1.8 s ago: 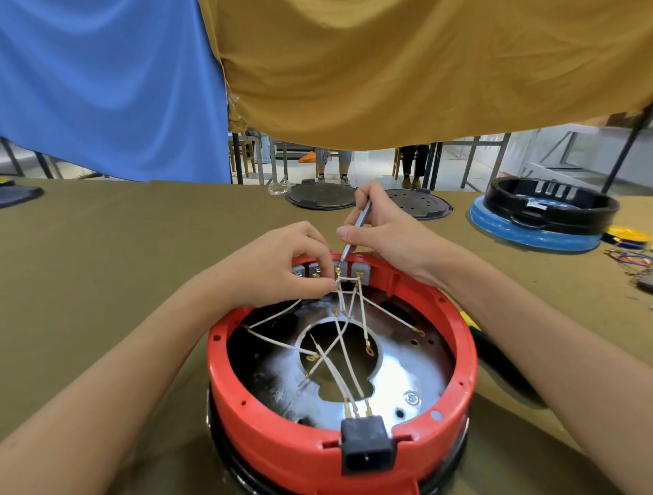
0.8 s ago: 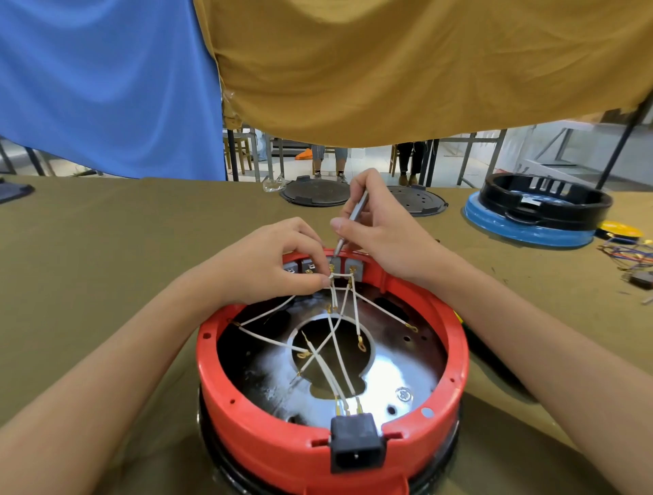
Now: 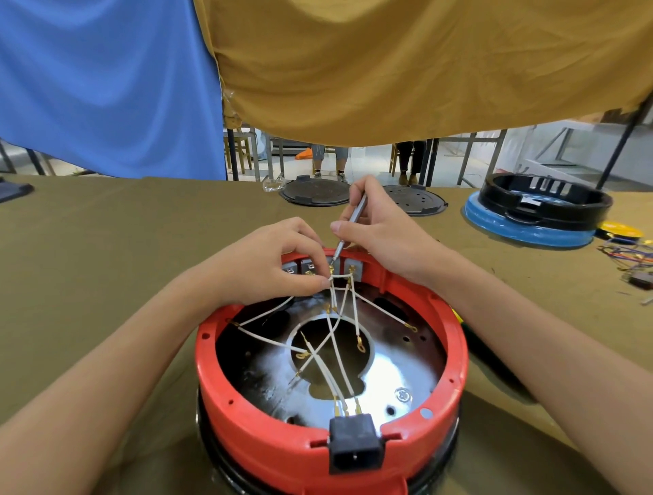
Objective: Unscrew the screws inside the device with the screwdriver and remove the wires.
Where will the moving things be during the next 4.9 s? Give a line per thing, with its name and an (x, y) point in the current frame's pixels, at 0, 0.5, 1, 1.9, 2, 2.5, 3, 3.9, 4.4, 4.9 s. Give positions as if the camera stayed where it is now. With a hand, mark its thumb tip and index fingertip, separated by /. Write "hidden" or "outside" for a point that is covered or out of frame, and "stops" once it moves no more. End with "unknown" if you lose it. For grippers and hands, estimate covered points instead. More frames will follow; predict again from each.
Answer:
red round appliance housing: (332, 369) (332, 369) (332, 369) (332, 369) (332, 369) (326, 379) stops
slim gray metal screwdriver: (350, 226) (350, 228) (349, 230) (357, 223) (357, 223) (360, 228) (364, 231) (361, 231) stops
white wire with three brass clips: (353, 286) (352, 286) (352, 286) (352, 286) (353, 287) (342, 294) stops
left hand: (332, 283)/(334, 279) (330, 284)/(334, 281) (337, 284)/(330, 267) (333, 287)/(344, 279) (334, 288)/(341, 281) (329, 287)/(338, 281) (338, 287)/(335, 290) stops
right hand: (332, 222)/(348, 206) (332, 226)/(349, 209) (332, 226)/(350, 209) (338, 216)/(357, 205) (337, 217)/(355, 205) (344, 216)/(363, 207) (344, 225)/(361, 214) (345, 218)/(357, 208) (342, 221)/(354, 208) (341, 225)/(356, 211)

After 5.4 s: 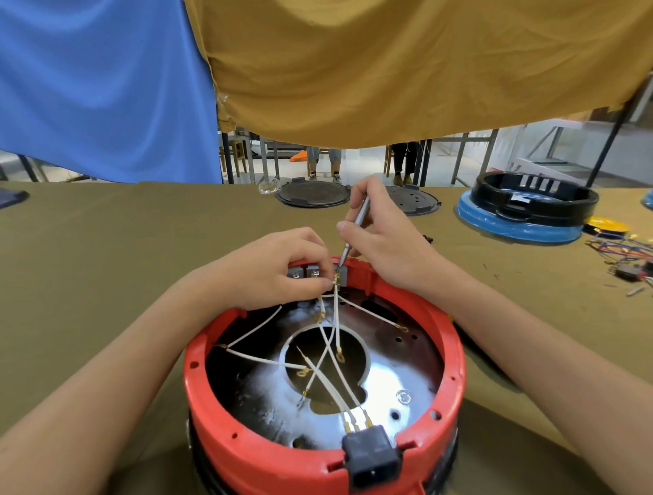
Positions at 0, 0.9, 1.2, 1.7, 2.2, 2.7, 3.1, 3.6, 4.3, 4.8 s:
red round appliance housing: (324, 379) (325, 379) (325, 378) (328, 373) (328, 373) (328, 373) (324, 372) (325, 362) (331, 361) (350, 362)
slim gray metal screwdriver: (354, 231) (351, 235) (357, 230) (383, 199) (390, 218) (396, 236) (401, 248) (473, 272) (451, 217) (361, 214)
white wire with three brass clips: (337, 295) (330, 298) (330, 292) (330, 245) (334, 211) (338, 200) (376, 197) (429, 229) (450, 258) hidden
left hand: (335, 285)/(334, 289) (333, 288)/(336, 291) (331, 285)/(333, 288) (326, 242)/(327, 247) (320, 223)/(320, 206) (308, 218)/(307, 209) (316, 257)/(322, 254) (312, 261)/(322, 246) (296, 259)/(309, 251) (309, 262)/(319, 250)
right hand: (338, 219)/(348, 207) (338, 232)/(342, 216) (343, 216)/(356, 204) (374, 185)/(381, 172) (340, 220)/(337, 230) (344, 207)/(340, 213) (382, 203)/(373, 215) (430, 233)/(430, 241) (443, 179)/(427, 175) (356, 174)/(332, 200)

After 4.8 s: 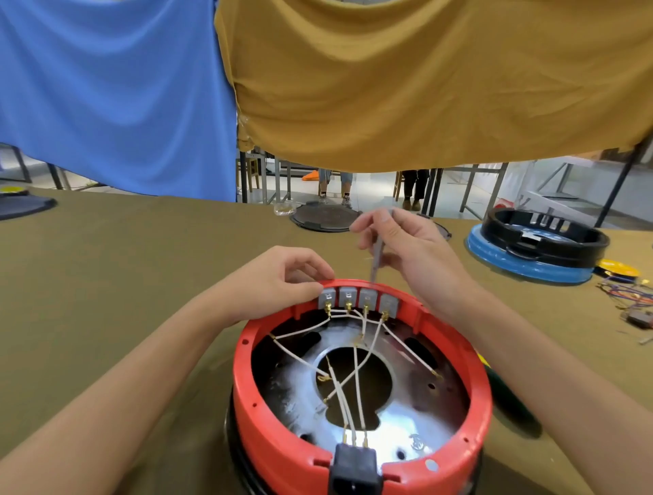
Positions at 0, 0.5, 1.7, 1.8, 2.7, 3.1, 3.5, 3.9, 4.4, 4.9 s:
red round appliance housing: (361, 394) (363, 397) (361, 417) (361, 417) (359, 416) (360, 414) stops
slim gray metal screwdriver: (379, 248) (384, 253) (386, 275) (387, 275) (386, 282) (385, 283) (387, 282) (386, 280) (382, 273) (382, 275)
white wire with two brass clips: (352, 311) (352, 311) (352, 311) (352, 311) (375, 327) stops
left hand: (325, 289)/(335, 279) (328, 289)/(336, 279) (335, 301)/(351, 288) (334, 300)/(350, 290) (352, 324)/(349, 321) (356, 328)/(367, 325) (358, 327)/(361, 314) (354, 332)/(365, 325) (355, 328)/(374, 325) (356, 321)/(356, 299)
right hand: (376, 210)/(351, 233) (377, 237)/(375, 254) (374, 263)/(377, 275) (373, 262)/(378, 275) (367, 278)/(378, 290) (359, 273)/(380, 288) (358, 277)/(381, 288) (367, 261)/(383, 280) (366, 247)/(387, 270) (356, 257)/(370, 275)

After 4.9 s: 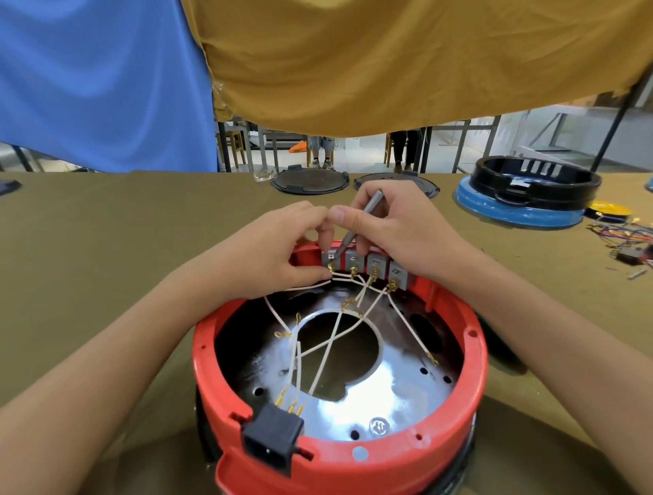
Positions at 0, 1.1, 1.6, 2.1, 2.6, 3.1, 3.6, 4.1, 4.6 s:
red round appliance housing: (340, 360) (341, 361) (343, 361) (342, 360) (343, 360) (344, 361) (342, 361) (341, 363) (340, 374)
slim gray metal screwdriver: (359, 223) (359, 221) (360, 223) (361, 223) (360, 224) (365, 224) (378, 214) (387, 225) (373, 244)
left hand: (335, 275)/(334, 251) (336, 275)/(326, 250) (336, 276)/(329, 250) (337, 276)/(328, 251) (337, 276)/(328, 250) (338, 277)/(329, 251) (336, 280)/(349, 267) (335, 285)/(347, 278) (333, 294)/(342, 287)
right hand: (329, 205)/(347, 225) (344, 182)/(354, 225) (346, 182)/(352, 225) (348, 179)/(355, 225) (342, 182)/(351, 225) (353, 180)/(356, 227) (354, 177)/(371, 215) (362, 190)/(393, 224) (344, 200)/(363, 243)

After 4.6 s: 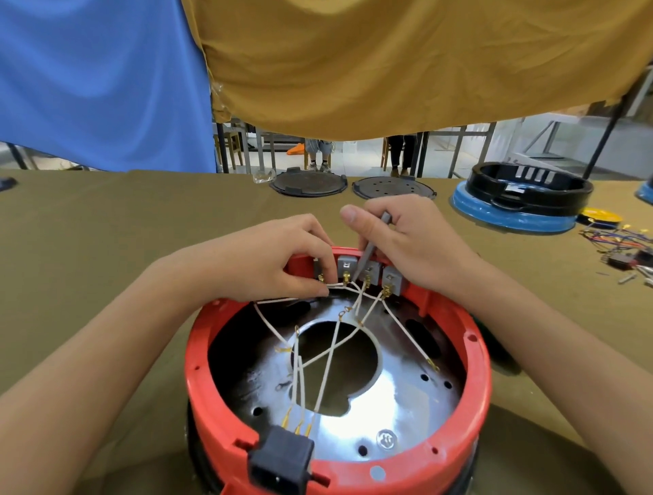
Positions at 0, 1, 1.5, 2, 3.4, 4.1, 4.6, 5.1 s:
slim gray metal screwdriver: (371, 246) (369, 234) (369, 231) (368, 231) (378, 199) (390, 201) (424, 205) (449, 220)
white wire with two brass clips: (348, 285) (346, 287) (345, 287) (344, 288) (343, 218) (345, 224) (393, 225) (424, 266)
left hand: (332, 295)/(341, 288) (340, 289)/(342, 286) (343, 288)/(345, 286) (341, 290)/(344, 287) (328, 224)/(328, 226) (322, 217)/(332, 213) (332, 266)/(344, 263) (320, 262)/(333, 261)
right hand: (344, 203)/(361, 245) (337, 217)/(357, 245) (335, 209)/(361, 241) (336, 210)/(363, 242) (357, 195)/(349, 210) (352, 225)/(360, 210) (398, 229)/(401, 214) (429, 226)/(430, 234)

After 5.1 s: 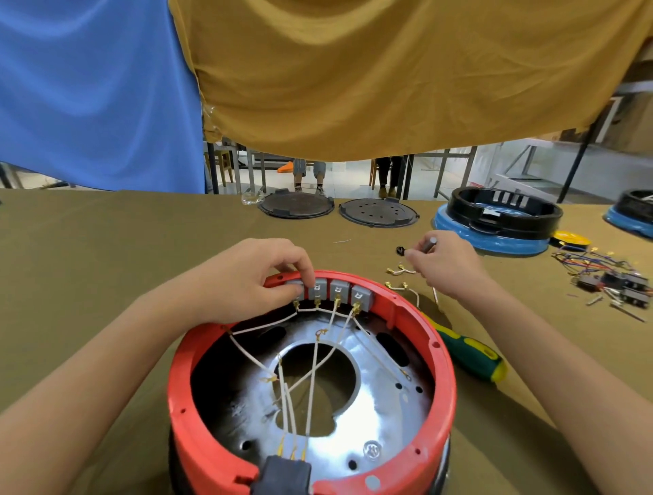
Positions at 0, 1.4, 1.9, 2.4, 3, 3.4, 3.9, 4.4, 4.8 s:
slim gray metal screwdriver: (428, 245) (351, 250) (360, 257) (360, 265) (359, 261) (357, 258) (352, 263) (363, 249) (373, 228)
short white wire with brass terminals: (332, 317) (332, 317) (332, 317) (326, 325) (322, 324) (319, 327) (326, 325) (329, 305) (325, 266)
left hand: (304, 288)/(316, 287) (326, 293)/(325, 293) (326, 311)/(333, 309) (325, 315)/(340, 309) (324, 323)/(342, 321) (323, 325)/(340, 320) (327, 327)/(339, 324) (331, 310)/(331, 305) (320, 273)/(328, 269)
right hand: (409, 250)/(411, 258) (325, 259)/(339, 261) (334, 260)/(353, 269) (330, 278)/(347, 279) (332, 266)/(350, 272) (335, 258)/(354, 266) (327, 263)/(345, 272) (342, 240)/(352, 255) (346, 228)/(351, 238)

